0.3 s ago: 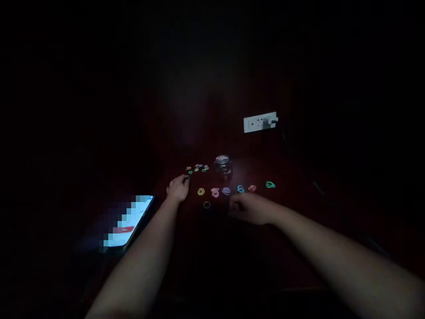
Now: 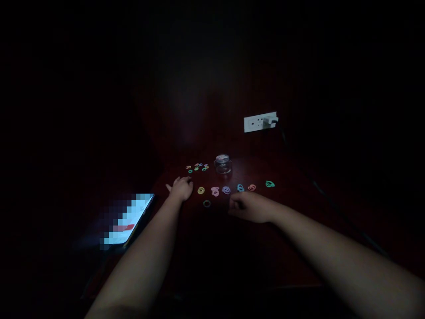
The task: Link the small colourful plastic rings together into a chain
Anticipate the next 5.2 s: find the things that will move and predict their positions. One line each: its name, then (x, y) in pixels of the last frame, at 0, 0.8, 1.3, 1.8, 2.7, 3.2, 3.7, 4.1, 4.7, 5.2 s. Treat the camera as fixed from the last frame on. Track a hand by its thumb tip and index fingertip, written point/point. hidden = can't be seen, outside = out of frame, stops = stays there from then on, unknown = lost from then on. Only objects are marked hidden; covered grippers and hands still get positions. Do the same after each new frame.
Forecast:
small light blue ring: hidden (201, 170) (231, 193) (233, 190) (231, 191) (230, 193) (232, 193) (234, 194) (234, 194) (232, 192)
left hand: (192, 182)/(193, 179) (199, 173)/(202, 171) (230, 191)/(233, 189) (229, 192)/(233, 187) (228, 194)/(230, 194) (228, 193)/(228, 193) (230, 196)/(230, 195) (232, 199)/(232, 196) (232, 199)/(235, 194) (230, 195)/(232, 194)
right hand: (231, 214)/(235, 213) (233, 210)/(235, 210) (233, 198)/(234, 201) (232, 193)/(236, 200) (234, 192)/(232, 192) (231, 196)/(232, 195) (233, 195)/(234, 194) (235, 195)/(235, 194) (234, 194)/(236, 195) (232, 195)/(235, 197)

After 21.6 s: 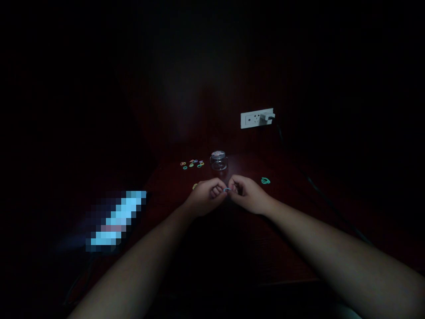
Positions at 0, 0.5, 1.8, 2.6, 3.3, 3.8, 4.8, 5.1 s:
left hand: (227, 194)/(226, 193) (228, 195)/(226, 195) (226, 193)/(224, 192) (227, 193)/(225, 193) (226, 190)/(225, 188) stops

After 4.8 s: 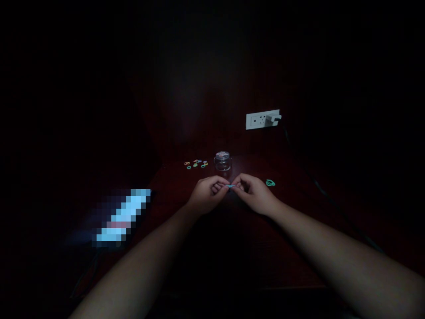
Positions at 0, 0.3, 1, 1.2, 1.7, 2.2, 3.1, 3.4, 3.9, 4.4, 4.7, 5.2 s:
small light blue ring: (230, 186) (231, 187) (231, 188) (230, 188) (231, 189) (230, 189) (216, 174) (223, 181) (229, 188) (229, 188) stops
left hand: (228, 188)/(230, 185) (229, 189)/(230, 187) (229, 189)/(230, 189) (229, 188)/(230, 189) (229, 192)/(229, 191) (230, 193)/(230, 190) (214, 178)/(213, 179) (220, 183)/(221, 184) (227, 191)/(226, 190) (225, 191)/(227, 190) (227, 192)/(227, 191) (229, 192)/(228, 191)
right hand: (232, 188)/(233, 189) (234, 187)/(233, 190) (234, 186)/(234, 190) (232, 189)/(232, 191) (233, 189)/(233, 191) (232, 188)/(232, 191) (243, 174)/(244, 177) (236, 183)/(234, 183) (230, 193)/(229, 192) (231, 190)/(231, 191) (230, 192)/(233, 194) (231, 193)/(234, 196)

